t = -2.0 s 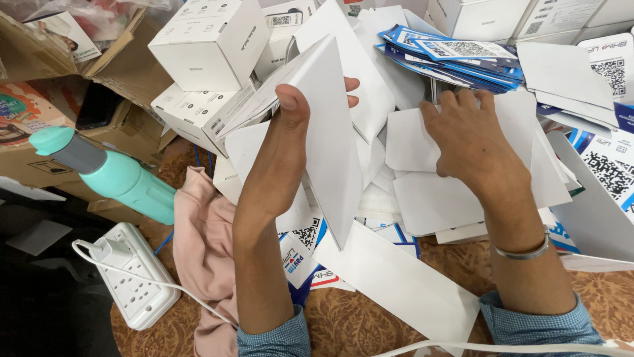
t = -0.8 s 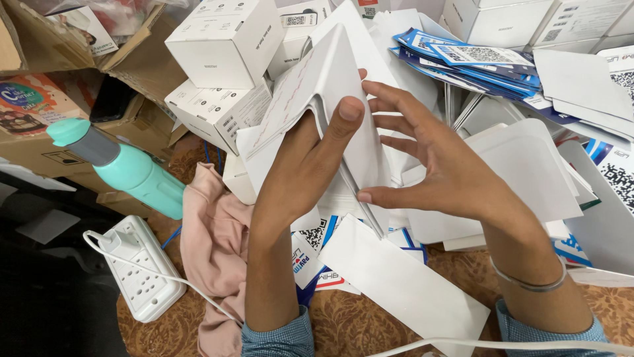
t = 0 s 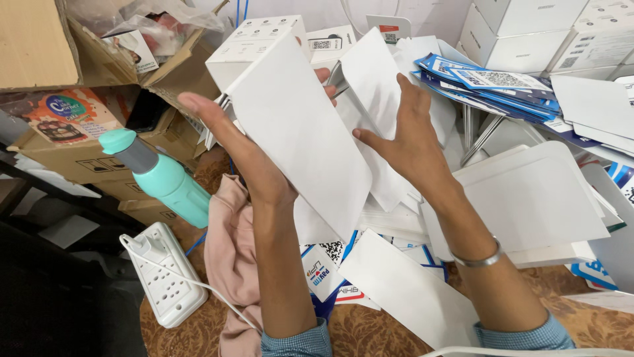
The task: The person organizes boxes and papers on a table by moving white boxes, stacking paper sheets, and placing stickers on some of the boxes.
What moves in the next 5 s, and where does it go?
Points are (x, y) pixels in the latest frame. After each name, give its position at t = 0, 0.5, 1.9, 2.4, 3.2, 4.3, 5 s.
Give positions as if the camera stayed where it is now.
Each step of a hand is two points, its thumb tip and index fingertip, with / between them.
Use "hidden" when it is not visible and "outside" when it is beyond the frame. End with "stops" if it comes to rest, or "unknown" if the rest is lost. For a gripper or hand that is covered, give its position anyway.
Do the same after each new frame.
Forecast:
stack of folded white card stands: (297, 139) (294, 136) (310, 130) (307, 135) (311, 135) (309, 144) (315, 150)
folded white card stand: (376, 84) (377, 82) (333, 112) hidden hidden hidden hidden
folded white card stand: hidden hidden (381, 87) (381, 87) (380, 87) (356, 70) (338, 160)
left hand: (193, 111)/(279, 63) (179, 87)/(293, 56) (328, 96)/(316, 72) (328, 96)/(316, 70) (346, 100)/(330, 78) (344, 106)/(320, 75) (343, 114)/(327, 83)
right hand: (357, 137)/(405, 80) (369, 140)/(417, 84) (341, 203)/(334, 104) (337, 206)/(328, 116) (374, 146)/(418, 92) (362, 183)/(364, 93) (348, 204)/(343, 122)

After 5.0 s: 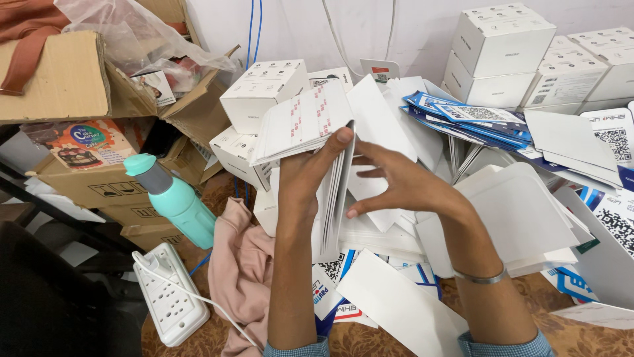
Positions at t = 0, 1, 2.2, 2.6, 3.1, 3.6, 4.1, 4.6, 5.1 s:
stack of folded white card stands: (322, 164) (323, 159) (310, 155) (308, 155) (309, 155) (321, 161) (311, 157) stops
folded white card stand: (378, 117) (398, 95) hidden hidden hidden hidden hidden hidden hidden
folded white card stand: hidden (381, 188) (362, 169) (357, 161) (385, 118) (343, 170) hidden hidden hidden
left hand: (346, 133)/(332, 110) (353, 132)/(332, 107) (330, 131)/(311, 108) (322, 131)/(300, 105) (326, 133)/(302, 106) (346, 140)/(325, 112) (326, 137)/(305, 111) stops
right hand: (349, 211)/(345, 143) (375, 148)/(395, 115) (345, 202)/(363, 137) (350, 199)/(377, 139) (368, 158)/(404, 101) (352, 212)/(341, 130) (348, 196)/(376, 138) (359, 182)/(384, 131) (351, 195)/(379, 135)

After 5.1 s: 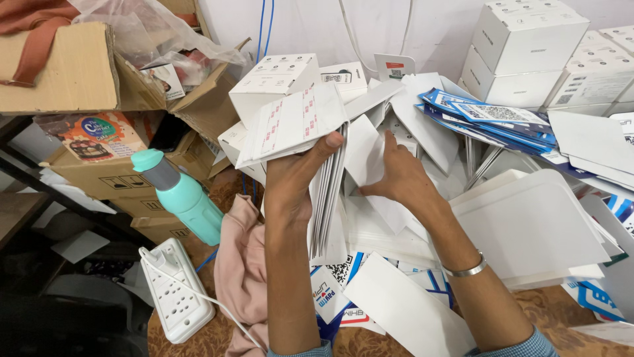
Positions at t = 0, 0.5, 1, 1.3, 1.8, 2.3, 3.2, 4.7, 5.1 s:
stack of folded white card stands: (319, 159) (320, 147) (327, 148) (329, 150) (330, 152) (331, 152) (396, 208) outside outside
folded white card stand: (369, 161) (368, 155) (369, 154) (372, 146) (393, 112) (346, 161) hidden hidden hidden
left hand: (340, 137)/(316, 105) (339, 133)/(318, 105) (342, 132)/(318, 104) (344, 133)/(321, 104) (345, 132)/(321, 103) (341, 130)/(326, 107) (396, 247)/(377, 212) (588, 235)/(630, 184) (585, 236)/(624, 177)
right hand: (361, 197)/(392, 133) (363, 195)/(394, 125) (364, 188)/(398, 117) (365, 181)/(400, 111) (386, 147)/(411, 82) (361, 214)/(355, 118) (391, 265)/(436, 177) outside outside

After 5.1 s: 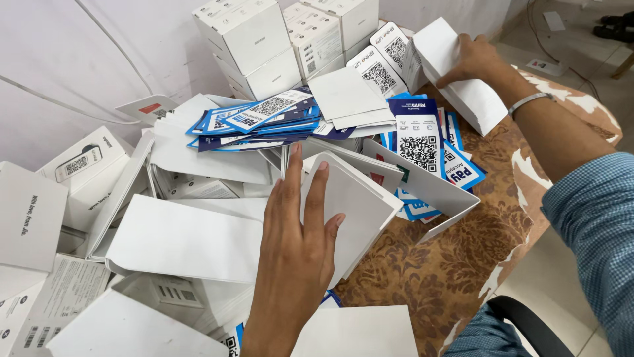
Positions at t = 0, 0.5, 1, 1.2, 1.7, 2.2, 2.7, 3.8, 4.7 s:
stack of folded white card stands: (456, 77) (453, 79) (451, 104) (451, 104) (451, 104) (451, 104) (451, 104) (450, 74) (457, 102)
white rounded-corner cards: (355, 213) (355, 213) (355, 213) (355, 213) (355, 213) (329, 267) (324, 287) hidden hidden
left hand: (341, 217)/(320, 161) (324, 229)/(295, 175) (280, 261)/(251, 216) (260, 273)/(235, 230) (214, 309)/(190, 261) (228, 325)/(201, 274) (233, 313)/(207, 257) (275, 284)/(263, 231) (260, 296)/(244, 249)
right hand: (440, 90)/(464, 41) (433, 91)/(469, 47) (382, 89)/(395, 64) (315, 121)/(324, 98) (298, 244)/(281, 201) (361, 299)/(280, 274) (351, 331)/(267, 278) (430, 100)/(468, 52) (388, 238)/(403, 182)

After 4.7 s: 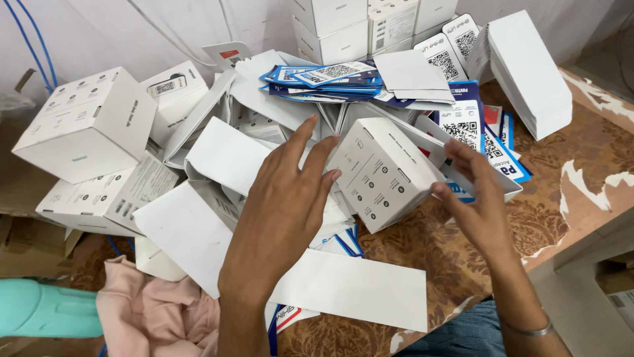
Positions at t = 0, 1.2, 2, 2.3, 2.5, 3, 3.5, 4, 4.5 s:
white printed product box: (384, 174) (391, 210) (350, 242) (370, 256) stops
pink cloth: (157, 315) (157, 315) (157, 315) (157, 315) outside (124, 327) (151, 291) (320, 258) (336, 250)
left hand: (337, 175)/(330, 140) (345, 189)/(323, 142) (312, 192)/(284, 154) (298, 209)/(263, 166) (292, 213)/(256, 174) (283, 215)/(259, 179) (297, 204)/(266, 155) (344, 207)/(325, 184) (351, 244)/(337, 184)
right hand: (429, 184)/(454, 142) (423, 194)/(438, 160) (352, 233)/(351, 218) (275, 321)/(267, 312) (246, 315)/(244, 307) (206, 269)/(208, 268) (330, 174)/(317, 176) (367, 215)/(397, 161) (444, 203)/(427, 184)

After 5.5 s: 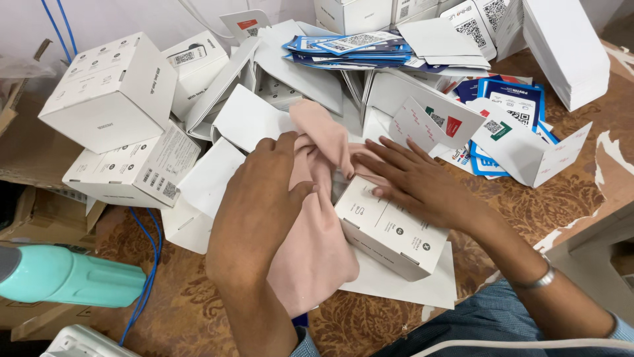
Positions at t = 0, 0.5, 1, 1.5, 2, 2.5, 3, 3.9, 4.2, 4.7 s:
white printed product box: (391, 223) (412, 209) (417, 226) (408, 182) (403, 181) (418, 171) (408, 175) (362, 242) (380, 221) (390, 238)
pink cloth: (312, 218) (329, 222) (345, 238) (365, 223) (360, 237) (364, 238) (355, 230) (333, 255) (352, 152) (332, 261)
left hand: (311, 187)/(289, 137) (326, 184)/(309, 138) (369, 188)/(355, 150) (387, 184)/(373, 142) (385, 174)/(375, 159) (392, 177)/(376, 174) (396, 185)/(378, 174) (376, 257)/(348, 200) (397, 230)/(368, 186) (392, 222)/(375, 166)
right hand: (374, 194)/(361, 156) (360, 281)/(340, 218) (364, 237)/(367, 161) (398, 207)/(451, 146) (410, 180)/(393, 140) (392, 201)/(385, 140) (440, 119)/(416, 131) (359, 197)/(345, 170) (390, 161)/(373, 159) (431, 227)/(398, 199)

